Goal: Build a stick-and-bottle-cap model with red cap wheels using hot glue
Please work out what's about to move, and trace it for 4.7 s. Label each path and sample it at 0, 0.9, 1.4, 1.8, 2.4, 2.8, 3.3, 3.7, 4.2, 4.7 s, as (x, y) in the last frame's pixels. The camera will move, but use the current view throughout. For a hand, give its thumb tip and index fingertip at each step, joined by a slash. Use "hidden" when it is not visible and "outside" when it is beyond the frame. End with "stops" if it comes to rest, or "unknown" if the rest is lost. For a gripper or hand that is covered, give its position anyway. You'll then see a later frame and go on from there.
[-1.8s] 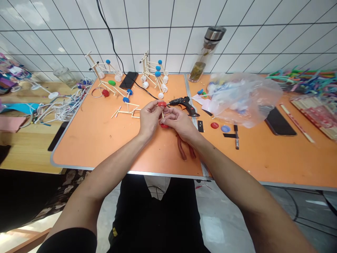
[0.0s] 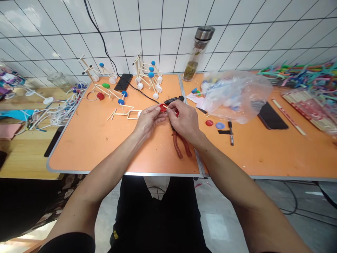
left hand: (162, 106)/(164, 106) (166, 107)/(165, 106) (166, 108)/(166, 107) (164, 110)/(168, 106) (164, 109)/(167, 106) (165, 109)/(166, 107) stops
right hand: (169, 110)/(168, 111) (168, 111)/(167, 114) (166, 110)/(167, 113) (165, 109)/(168, 113) (164, 109)/(168, 113) (166, 110)/(168, 114) (162, 108)/(169, 114) (160, 111)/(170, 114) (162, 114)/(172, 116) (165, 103)/(169, 109)

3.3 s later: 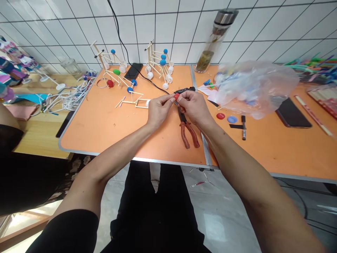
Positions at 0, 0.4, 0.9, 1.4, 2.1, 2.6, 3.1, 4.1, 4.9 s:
stick axle with two red cap wheels: (175, 98) (175, 99) (175, 103) (179, 102) (176, 97) (172, 102) (171, 102) (171, 102) (178, 90)
left hand: (177, 97)/(178, 96) (177, 98)/(179, 97) (178, 98)/(178, 96) (177, 97)/(173, 97) (175, 96)/(173, 95) (183, 98)/(175, 101) (181, 98)/(173, 102) (182, 97)/(173, 103) (171, 88)/(172, 87)
right hand: (172, 95)/(179, 103) (170, 98)/(179, 103) (172, 102)/(182, 105) (176, 90)/(179, 97) (173, 102)/(177, 92) (170, 103)/(172, 96) (171, 103)/(170, 96) (170, 102)/(172, 98) (186, 84)/(184, 85)

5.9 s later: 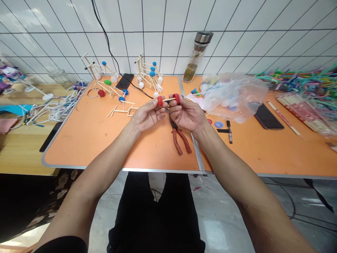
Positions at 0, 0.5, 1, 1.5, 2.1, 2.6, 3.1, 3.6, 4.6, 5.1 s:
stick axle with two red cap wheels: (168, 100) (168, 99) (167, 100) (167, 107) (165, 112) (158, 122) (160, 122) (164, 124) stops
left hand: (158, 100)/(163, 98) (156, 99)/(163, 98) (156, 98)/(163, 96) (160, 103)/(164, 102) (160, 94)/(158, 104) (156, 103)/(157, 107) (161, 116)/(160, 112) (164, 123)/(166, 114) unknown
right hand: (174, 95)/(171, 97) (175, 95)/(171, 96) (175, 88)/(168, 99) (167, 109)/(167, 108) (168, 112)/(164, 114) (162, 119)/(158, 122) (168, 112)/(164, 111) stops

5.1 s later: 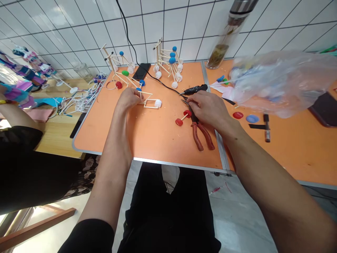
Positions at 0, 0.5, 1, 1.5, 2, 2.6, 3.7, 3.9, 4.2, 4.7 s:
wooden stick frame with one white cap wheel: (145, 103) (157, 102) (171, 100) (180, 96) (178, 84) (178, 82) (165, 84) stops
right hand: (189, 102)/(185, 104) (189, 100)/(182, 101) (178, 96)/(177, 96) (179, 97)/(181, 104) (185, 94)/(187, 102) (186, 94)/(187, 100) (186, 117)/(183, 110) (187, 119)/(182, 112) (186, 116)/(182, 113) (186, 117)/(175, 116)

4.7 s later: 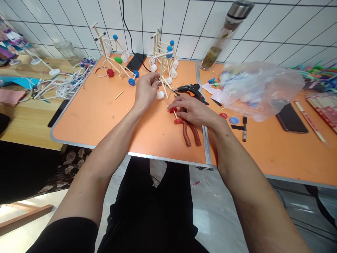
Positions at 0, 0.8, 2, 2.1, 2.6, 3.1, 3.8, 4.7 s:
stick axle with two red cap wheels: (175, 115) (168, 107) stops
right hand: (178, 113)/(167, 111) (171, 107)/(168, 104) (171, 109)/(168, 103) (172, 109)/(168, 103) (171, 109)/(168, 103) (171, 109)/(168, 105) stops

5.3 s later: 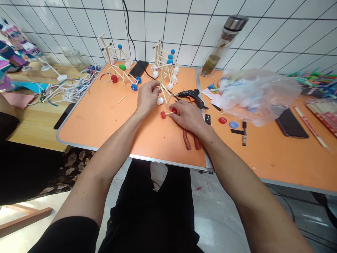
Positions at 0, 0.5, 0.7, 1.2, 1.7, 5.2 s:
right hand: (172, 113)/(169, 110) (172, 114)/(168, 111) (172, 113)/(168, 110) (172, 113)/(169, 110) (171, 114)/(168, 111) (222, 117)/(218, 110)

